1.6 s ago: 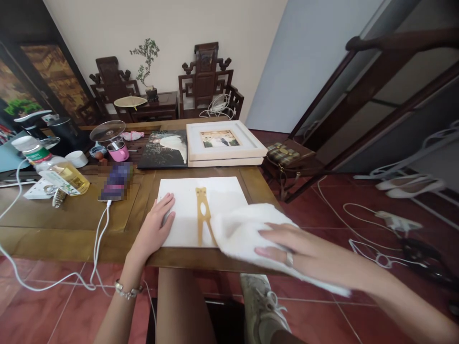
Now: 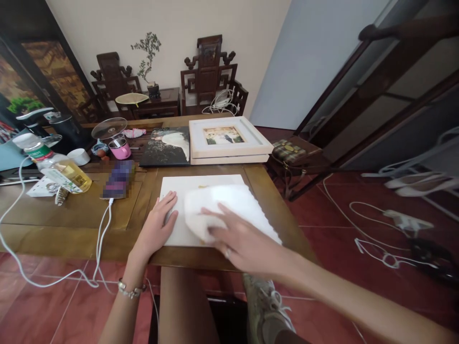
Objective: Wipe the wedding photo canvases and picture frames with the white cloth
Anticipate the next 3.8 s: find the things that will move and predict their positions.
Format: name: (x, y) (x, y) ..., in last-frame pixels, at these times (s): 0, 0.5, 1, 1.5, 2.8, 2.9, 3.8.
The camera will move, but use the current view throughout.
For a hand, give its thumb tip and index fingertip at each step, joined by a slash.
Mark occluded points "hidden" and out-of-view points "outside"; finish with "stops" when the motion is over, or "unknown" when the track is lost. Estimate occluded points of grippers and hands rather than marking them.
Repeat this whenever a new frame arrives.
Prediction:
white cloth: (219, 210) (214, 187) (216, 223) (212, 184) (215, 235) (215, 243) hidden
right hand: (216, 239)/(207, 245) (202, 196)/(202, 202) (205, 248)/(198, 252) (195, 189)/(197, 193) (196, 262)/(191, 257) (200, 288)/(194, 283) unknown

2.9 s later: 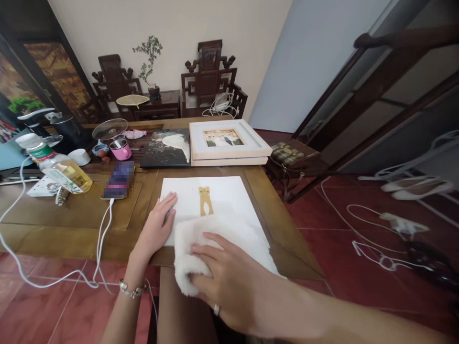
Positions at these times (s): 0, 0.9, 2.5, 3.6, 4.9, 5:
white cloth: (215, 244) hidden (236, 180) (245, 208) (222, 198) (220, 190)

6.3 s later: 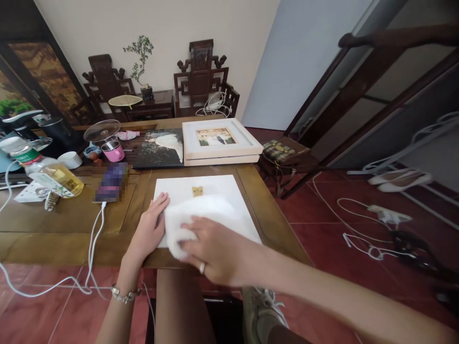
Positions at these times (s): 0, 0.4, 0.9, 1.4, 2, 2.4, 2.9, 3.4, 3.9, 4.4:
white cloth: (204, 220) (202, 199) (205, 217) (206, 189) (199, 228) (200, 183) (217, 179) (250, 238) (227, 179) (255, 243)
left hand: (169, 212)/(176, 198) (169, 212)/(173, 198) (169, 212)/(174, 199) (170, 211)/(174, 198) (162, 206)/(170, 194) (168, 208)/(175, 201) stops
right hand: (186, 256)/(187, 257) (185, 208)/(192, 212) (184, 250)/(185, 248) (185, 193)/(190, 197) (187, 265)/(191, 268) (179, 189)/(183, 195) (206, 174)/(206, 182) (250, 255)/(244, 257) (220, 172)/(216, 180) (260, 260)/(259, 266)

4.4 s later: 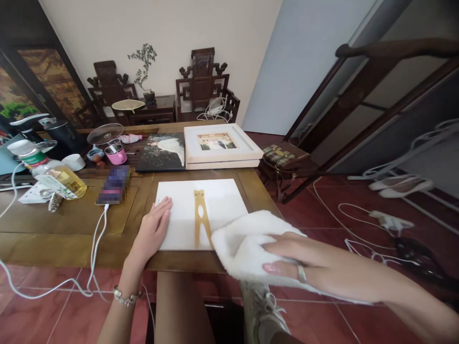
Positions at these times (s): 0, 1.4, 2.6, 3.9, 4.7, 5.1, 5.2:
white cloth: (257, 247) (223, 191) (215, 222) (204, 210) (192, 210) (203, 203) (204, 190)
left hand: (171, 212)/(176, 203) (172, 214)/(175, 201) (173, 215)/(174, 201) (169, 216)/(175, 200) (158, 210)/(166, 191) (171, 213)/(174, 201) (173, 215)/(175, 203)
right hand: (261, 262)/(261, 269) (211, 202)/(208, 210) (213, 258)/(193, 252) (192, 249)/(179, 238) (182, 245)/(170, 239) (203, 229)/(192, 228) (197, 208)/(188, 207)

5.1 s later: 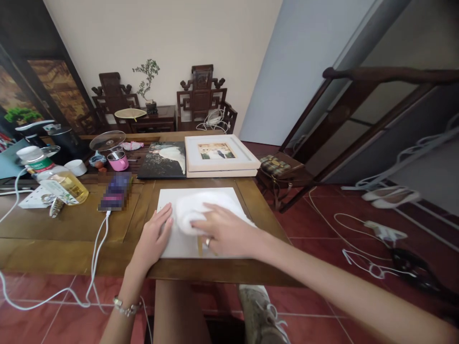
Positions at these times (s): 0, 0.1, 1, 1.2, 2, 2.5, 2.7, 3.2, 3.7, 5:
white cloth: (204, 210) (205, 198) (254, 235) (255, 244) (261, 252) (227, 192) (232, 207) (228, 206) (217, 248) (201, 195)
right hand: (205, 237)/(194, 235) (199, 215)/(190, 214) (271, 263)/(249, 257) (277, 273)/(257, 270) (278, 282)/(254, 280) (225, 200)/(217, 203) (234, 223)/(219, 222) (226, 226)/(211, 223) (215, 292)/(199, 288) (190, 215)/(179, 208)

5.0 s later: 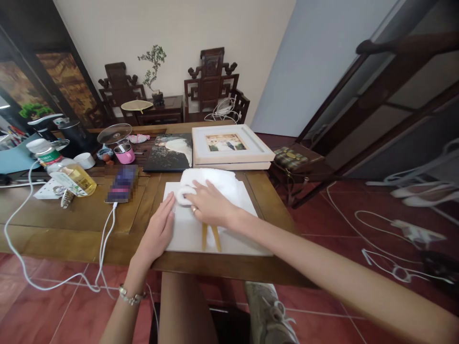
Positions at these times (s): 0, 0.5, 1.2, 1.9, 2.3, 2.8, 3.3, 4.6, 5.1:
white cloth: (208, 188) (217, 220) (215, 182) (251, 219) (233, 187) (218, 227) (194, 192) (233, 177) (305, 285)
white wedding photo canvas with a wooden back stand: (213, 216) (213, 216) (213, 216) (213, 216) (213, 216) (213, 216) (213, 216) (249, 210) (223, 237)
left hand: (174, 213)/(179, 196) (174, 213)/(181, 198) (178, 217)/(185, 204) (178, 216)/(184, 203) (178, 216)/(182, 203) (176, 218)/(183, 203) (163, 209)/(167, 194) (170, 263)/(134, 211) (196, 283)/(186, 247)
right hand: (195, 209)/(185, 201) (219, 255)/(207, 256) (211, 188)/(203, 190) (265, 243)/(245, 240) (220, 200)/(208, 194) (219, 265)/(206, 263) (189, 221)/(176, 215) (261, 251)/(273, 260) (267, 215)/(252, 214)

